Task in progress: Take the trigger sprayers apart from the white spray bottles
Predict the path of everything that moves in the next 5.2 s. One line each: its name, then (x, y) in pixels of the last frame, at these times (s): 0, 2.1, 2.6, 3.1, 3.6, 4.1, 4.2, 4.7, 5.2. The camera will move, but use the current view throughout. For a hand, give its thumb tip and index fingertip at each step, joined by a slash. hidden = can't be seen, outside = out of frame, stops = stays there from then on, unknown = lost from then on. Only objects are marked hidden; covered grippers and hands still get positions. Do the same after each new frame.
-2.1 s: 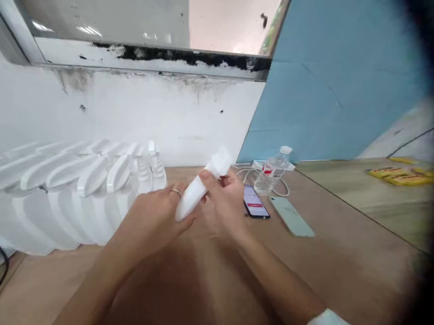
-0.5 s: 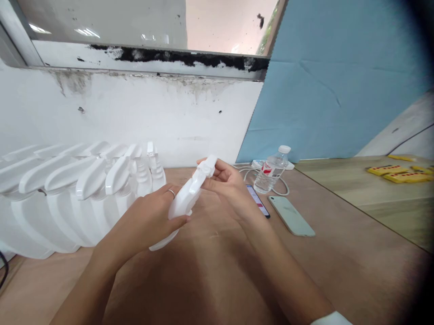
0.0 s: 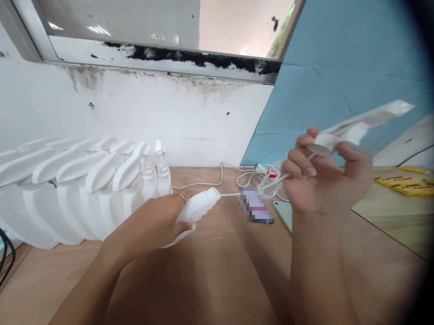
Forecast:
white plastic bottle: (192, 212) (216, 157) stops
white trigger sprayer: (356, 129) (218, 161) (204, 188) (197, 210) (192, 210) (185, 210) (185, 210) (185, 210) hidden
thin clear dip tube: (261, 187) hidden (237, 237) (239, 236) (241, 235) stops
small screwdriver: hidden hidden hidden hidden hidden hidden hidden (228, 208) (223, 215)
right hand: (332, 144)/(314, 133) (217, 164)/(223, 162) (206, 192)/(204, 192) (204, 213)/(197, 204) (201, 215)/(202, 201) (237, 200)/(234, 197) (234, 200)/(228, 196) (226, 196)/(219, 191) (206, 207)/(202, 206)

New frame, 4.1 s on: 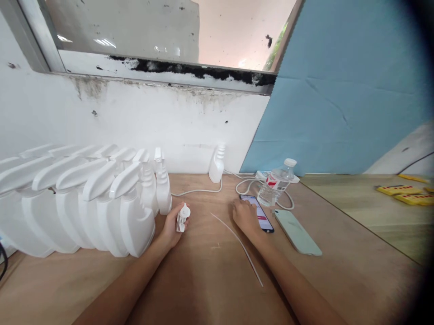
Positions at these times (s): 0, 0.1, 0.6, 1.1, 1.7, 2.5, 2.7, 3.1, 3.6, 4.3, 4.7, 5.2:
white trigger sprayer: (183, 218) (183, 218) (184, 219) hidden hidden (189, 219) (188, 219) (190, 219) (190, 216) (191, 216) (195, 218) (201, 223)
small screwdriver: hidden hidden (227, 216) (221, 224) (219, 229) (219, 226) (220, 227) (218, 227) (216, 226) (222, 222) (225, 220) (223, 208)
right hand: (236, 207)/(234, 205) (233, 208)/(227, 203) (225, 203)/(218, 198) (205, 215)/(201, 214) (202, 219)/(209, 230) (208, 214)/(210, 224) (207, 216)/(206, 224) (206, 216)/(198, 222) (208, 213)/(201, 213) (214, 210)/(210, 213) (215, 212)/(214, 214) (218, 207)/(215, 202)

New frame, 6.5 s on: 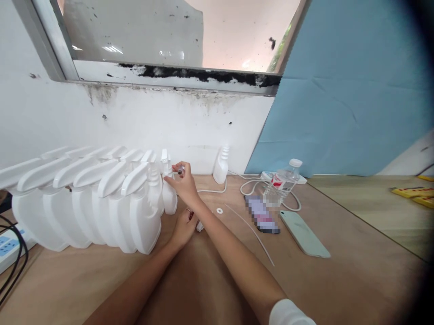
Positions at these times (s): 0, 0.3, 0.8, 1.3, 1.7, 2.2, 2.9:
small screwdriver: (180, 171) (217, 167) (229, 159) (242, 151) (218, 149) (244, 142) (233, 175)
white plastic bottle: (170, 194) (191, 185) (208, 198) (208, 196) (198, 200) (213, 191) (207, 198)
white trigger sprayer: (165, 157) (215, 151) (242, 148) (247, 156) (232, 159) (254, 150) (232, 157)
left hand: (198, 212)/(200, 215) (200, 213)/(202, 214) (211, 222)/(203, 203) (202, 213)/(196, 201) (179, 197)/(195, 198) (197, 209)/(198, 201) (210, 225)/(195, 197)
right hand: (167, 178)/(178, 165) (200, 169)/(210, 162) (226, 165)/(233, 163) (239, 161)/(235, 163) (223, 170)/(216, 164) (240, 159)/(236, 156) (219, 168)/(220, 168)

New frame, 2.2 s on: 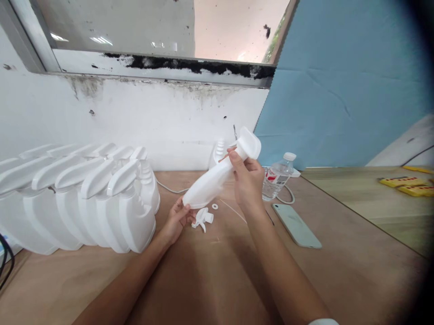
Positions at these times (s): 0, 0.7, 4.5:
small screwdriver: (236, 135) (225, 170) hidden
white plastic bottle: (207, 187) (201, 194) (206, 162)
white trigger sprayer: (247, 144) (224, 152) hidden
left hand: (190, 206)/(192, 197) (204, 222)/(189, 194) unknown
right hand: (232, 154)/(229, 151) (210, 164)/(213, 163) unknown

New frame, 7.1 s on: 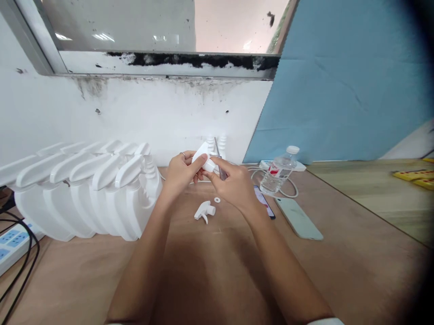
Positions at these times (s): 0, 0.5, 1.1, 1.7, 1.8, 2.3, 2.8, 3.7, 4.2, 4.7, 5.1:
small screwdriver: (220, 162) (234, 185) (218, 191) (210, 219) (211, 219) (210, 217) (209, 220) (204, 222) (203, 223) (203, 225) (221, 210)
white trigger sprayer: (205, 157) (192, 186) (184, 193) (185, 192) (185, 193) (185, 193) (189, 195) (182, 195) (184, 195) (185, 195) (181, 187)
thin clear dip tube: (258, 224) (248, 224) (241, 221) stops
small white gasket ring: hidden hidden hidden hidden hidden hidden hidden (186, 199) (187, 198) (189, 199) (199, 199)
left hand: (209, 156)/(206, 159) (195, 183)/(197, 185) (194, 186)/(193, 190) (195, 188)/(190, 191) (195, 189)/(189, 191) (195, 189)/(189, 193) (201, 197)/(194, 196) (192, 186)/(190, 196) (186, 182)/(191, 194) (191, 183)/(193, 196) (192, 186)/(186, 186)
right hand: (207, 173)/(205, 163) (226, 180)/(224, 187) (222, 190)/(215, 187) (205, 219)/(202, 215) (205, 218)/(203, 215) (203, 216)/(202, 216) (204, 217)/(205, 223) (198, 220)/(193, 216) (199, 219)/(191, 214) (198, 219)/(187, 210) (216, 206)/(208, 198)

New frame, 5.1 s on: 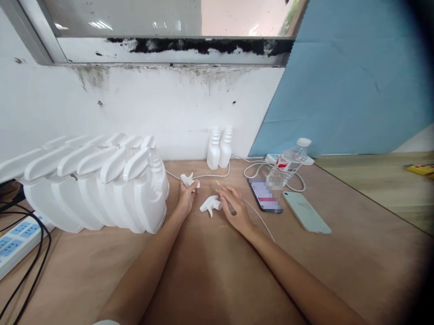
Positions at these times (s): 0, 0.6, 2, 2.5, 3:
small screwdriver: (229, 204) (239, 197) (161, 196) (172, 190) (259, 149)
white trigger sprayer: (189, 181) (203, 187) (203, 193) (203, 193) hidden
small white gasket ring: (207, 193) (221, 192) (221, 192) (221, 192) hidden
white spray bottle with trigger: (147, 199) (147, 199) (147, 199) (155, 193) (221, 161)
left hand: (198, 180)/(192, 180) (207, 191)/(202, 185) unknown
right hand: (223, 200)/(215, 192) (235, 191)/(227, 191) (135, 204)/(148, 185) (150, 195)/(162, 187) (232, 144)/(229, 152)

